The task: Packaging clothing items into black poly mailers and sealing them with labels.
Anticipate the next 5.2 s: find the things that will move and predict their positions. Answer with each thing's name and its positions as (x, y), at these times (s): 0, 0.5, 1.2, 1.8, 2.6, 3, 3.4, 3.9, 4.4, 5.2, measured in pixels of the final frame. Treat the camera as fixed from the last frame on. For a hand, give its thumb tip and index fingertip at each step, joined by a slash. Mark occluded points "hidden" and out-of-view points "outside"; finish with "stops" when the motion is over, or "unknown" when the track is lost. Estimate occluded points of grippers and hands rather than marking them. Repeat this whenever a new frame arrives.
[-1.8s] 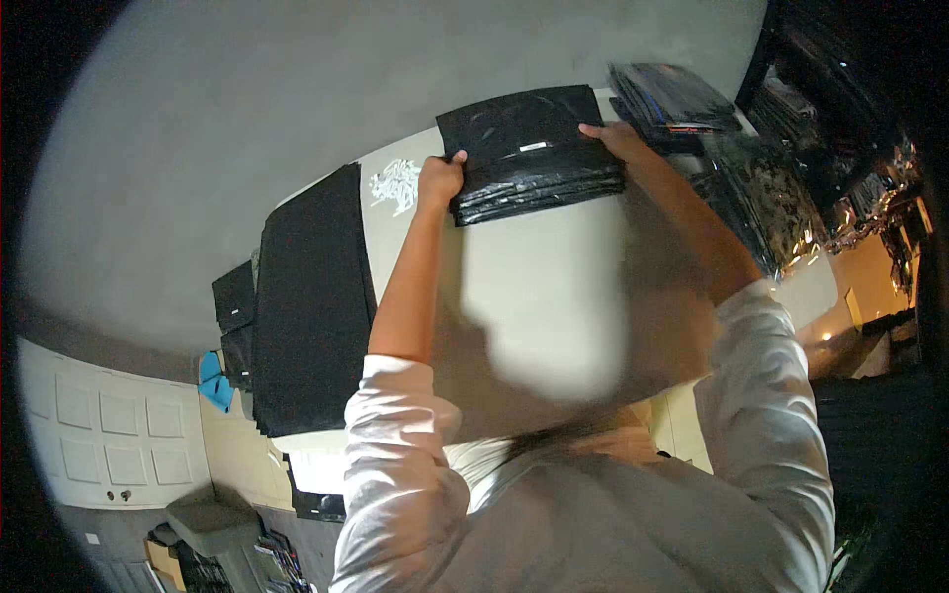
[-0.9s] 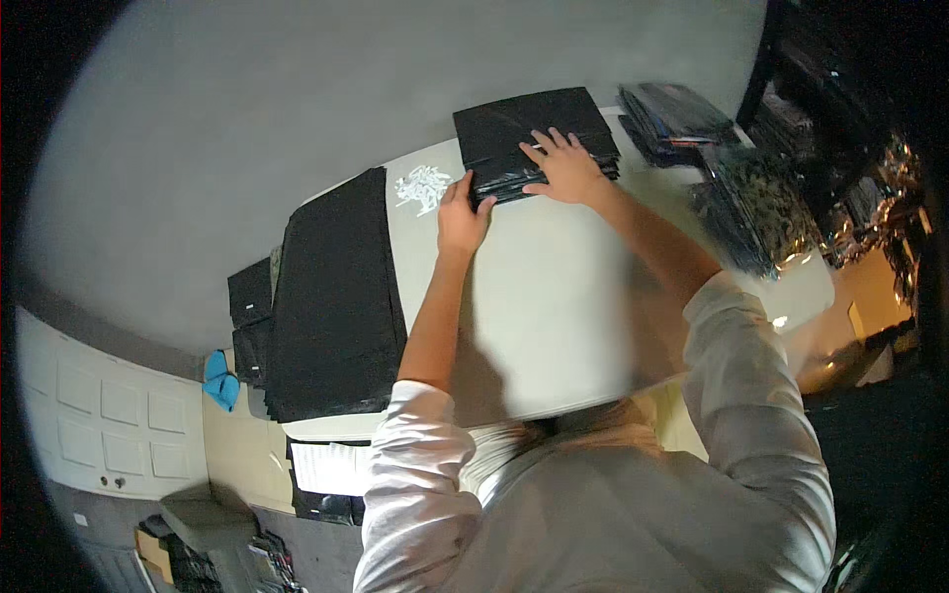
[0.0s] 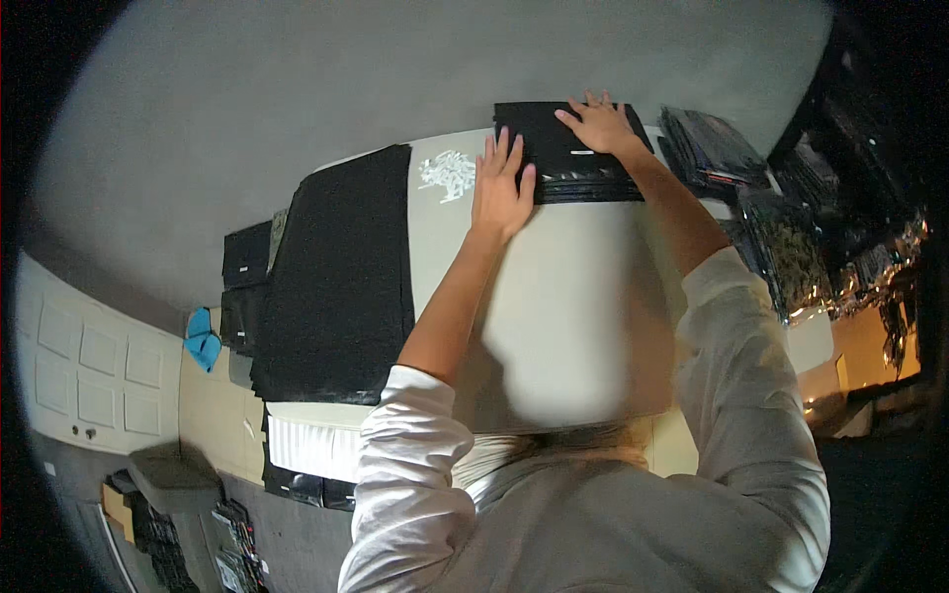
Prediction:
black poly mailer: (341, 273) (341, 273) (341, 273) (341, 273) (341, 273) (341, 273) (334, 284) (335, 285) (335, 289) (435, 440)
left hand: (530, 167)/(518, 136) (560, 126)/(533, 107) unknown
right hand: (557, 116)/(573, 95) (557, 132)/(574, 100) (552, 137)/(585, 103) (568, 136)/(599, 107) (631, 187)/(661, 163) (641, 181)/(655, 179) (646, 178)/(663, 165) (420, 227)/(412, 238) (385, 225)/(400, 237) (464, 232)/(513, 208)

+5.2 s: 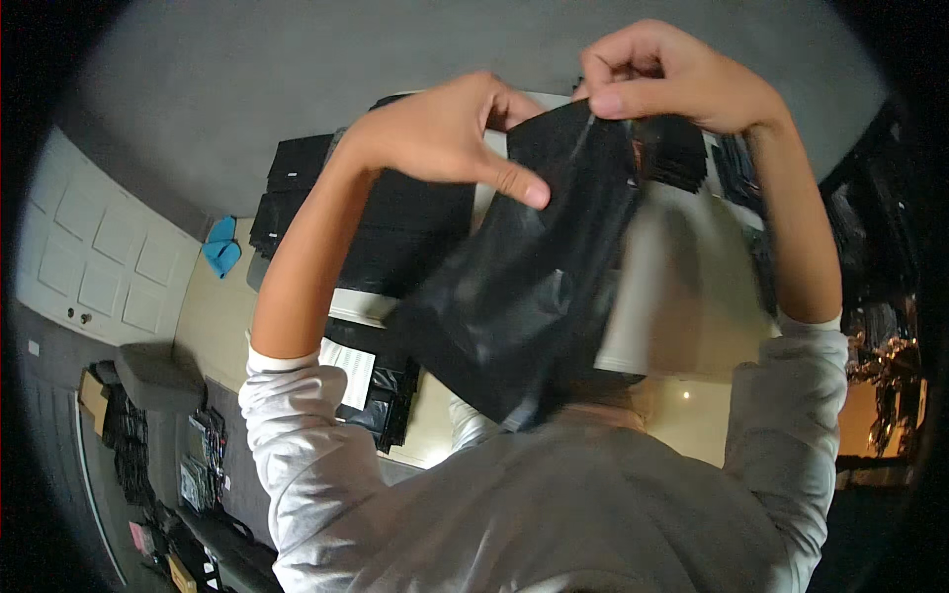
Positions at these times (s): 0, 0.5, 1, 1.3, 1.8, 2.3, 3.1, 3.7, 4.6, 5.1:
black poly mailer: (526, 274) (571, 235) (537, 112) (506, 120) (509, 219) (531, 239) stops
camouflage shirt in clear plastic bag: (801, 271) (801, 271) (801, 271) (801, 271) (801, 271) (801, 271) (801, 271) (806, 267) (741, 191) (651, 253)
left hand: (540, 215)/(552, 169) (470, 170)/(448, 140) (361, 60)/(359, 45) (292, 132)/(304, 111) (350, 262)/(375, 245) (412, 195)/(431, 178) (446, 173)/(432, 149) (443, 176)/(425, 152) unknown
right hand: (599, 111)/(627, 114) (701, 210)/(700, 183) (680, 90)/(685, 72) (699, 178)/(677, 153) (646, 310)/(631, 283) (577, 241)/(578, 215) (550, 220)/(571, 178) (780, 269)/(801, 260) (830, 167)/(808, 179) (708, 255)/(699, 252)

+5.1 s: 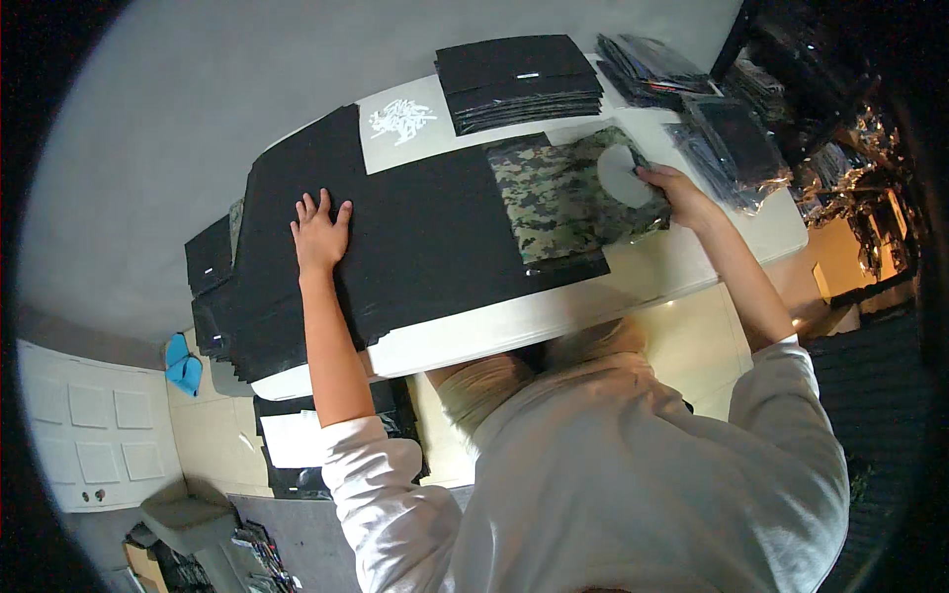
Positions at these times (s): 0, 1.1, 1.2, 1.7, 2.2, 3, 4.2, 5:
camouflage shirt in clear plastic bag: (578, 193) (615, 190) (615, 191) (612, 203) (638, 162) (638, 140) (616, 195) (579, 195)
left hand: (347, 203)/(320, 190) (332, 205)/(304, 193) (339, 200)/(315, 183) (532, 214)/(522, 187) (527, 208)/(524, 194) (525, 205)/(524, 194) (524, 194)/(524, 180) (529, 199)/(529, 183)
right hand: (638, 171)/(627, 171) (668, 163)/(658, 142) (665, 168)/(659, 148) (659, 169)/(649, 174) (692, 145)/(688, 117) (692, 129)/(684, 104) (669, 163)/(656, 162) (605, 162)/(592, 164)

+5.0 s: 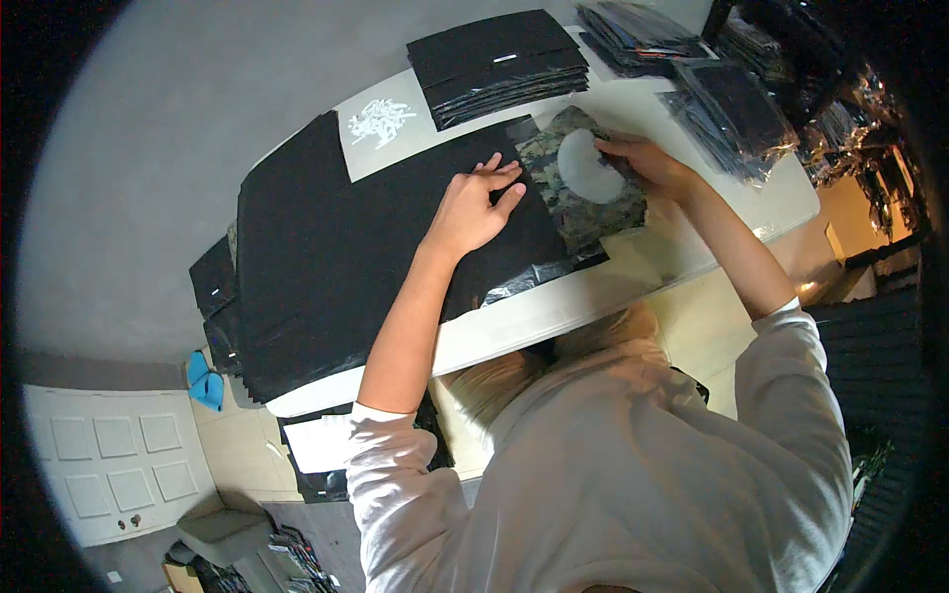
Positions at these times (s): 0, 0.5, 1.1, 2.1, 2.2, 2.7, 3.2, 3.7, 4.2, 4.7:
black poly mailer: (442, 224) (440, 226) (437, 230) (437, 228) (436, 229) (427, 233) (416, 236) (415, 244) (413, 246) (425, 234)
camouflage shirt in clear plastic bag: (571, 181) (560, 181) (548, 186) (528, 191) (522, 191) hidden hidden hidden hidden hidden
left hand: (519, 190)/(517, 172) (513, 188)/(512, 172) (554, 314)/(542, 293) (610, 321)/(589, 276) (608, 321)/(587, 276) (607, 320)/(587, 274) (608, 316)/(588, 271) (613, 322)/(596, 277) (614, 325)/(595, 277) (619, 313)/(608, 278)
right hand: (596, 141)/(584, 144) (578, 132)/(575, 128) (581, 155)/(577, 138) (535, 166)/(536, 150) (518, 172)/(520, 153) (475, 187)/(470, 186) (509, 184)/(493, 164) unknown

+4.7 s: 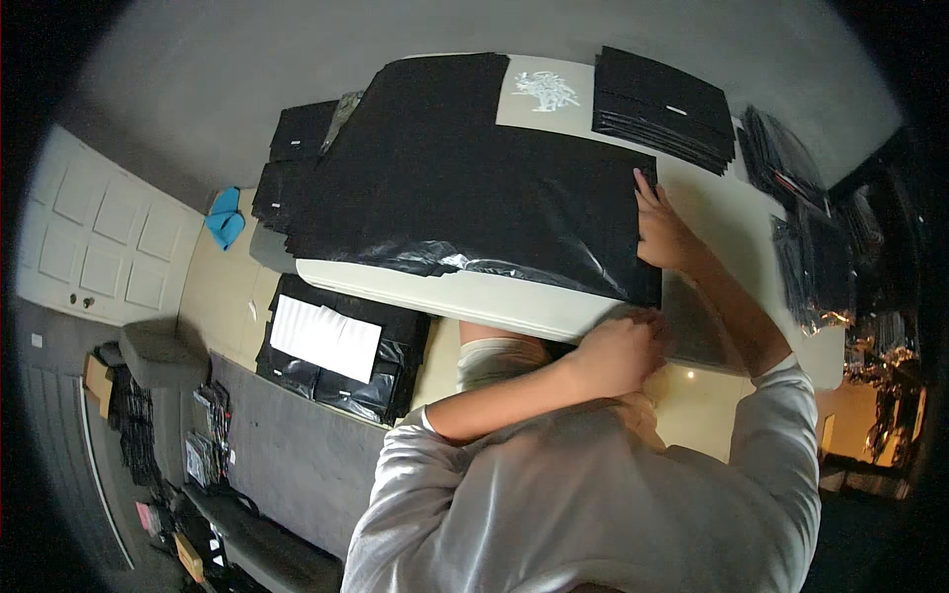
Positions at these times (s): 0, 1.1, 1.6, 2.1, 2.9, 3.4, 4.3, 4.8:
black poly mailer: (531, 203) (623, 219) (636, 222) (633, 219) stops
left hand: (654, 363)/(661, 331) (586, 195)/(577, 158) (573, 150)/(566, 125) (555, 147)/(552, 131) (564, 150)/(559, 127) (565, 152)/(561, 127) (622, 180)/(615, 150) (636, 195)/(630, 153)
right hand: (635, 241)/(629, 204) (627, 261)/(641, 213) (568, 157)/(577, 132) (549, 158)/(585, 139) (605, 165)/(629, 147) (581, 234)/(617, 192) (624, 189)/(644, 160) (715, 276)/(739, 275)

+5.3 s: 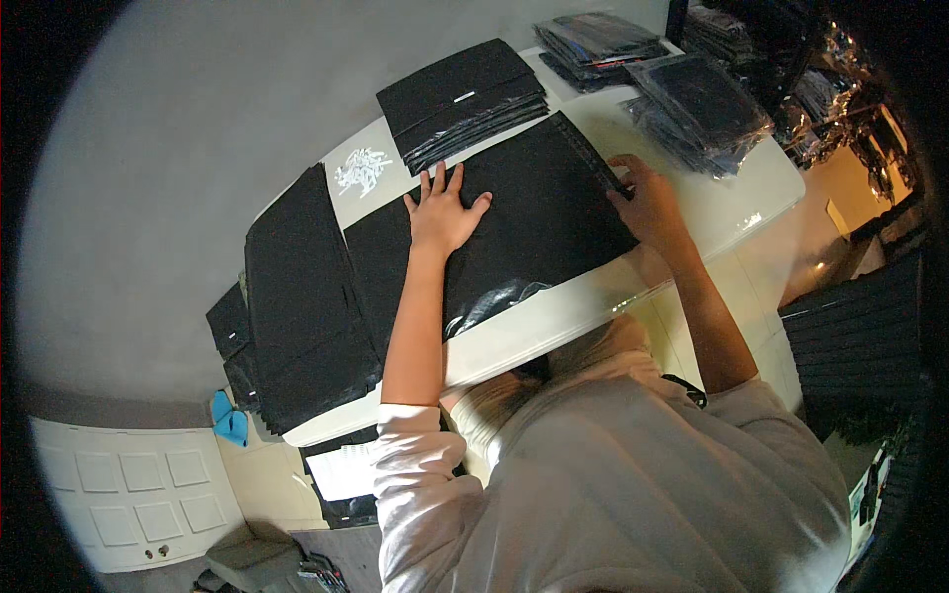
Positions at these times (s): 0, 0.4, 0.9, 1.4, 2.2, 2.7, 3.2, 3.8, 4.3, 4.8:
black poly mailer: (483, 225) (468, 234) (459, 247) (465, 249) stops
left hand: (489, 196)/(457, 165) (487, 196)/(456, 166) (486, 198)/(454, 167) (500, 208)/(478, 169) (529, 270)/(519, 245) (540, 271)/(527, 246) (553, 266)/(539, 240) (591, 284)/(580, 252) (618, 294)/(598, 254) (628, 306)/(604, 253)
right hand: (611, 187)/(612, 163) (577, 187)/(571, 153) (523, 194)/(536, 171) (506, 174)/(507, 137) (526, 223)/(520, 184) (523, 207)/(521, 169) (510, 185)/(512, 151) (509, 195)/(513, 159) (511, 196)/(515, 154) (504, 185)/(513, 148)

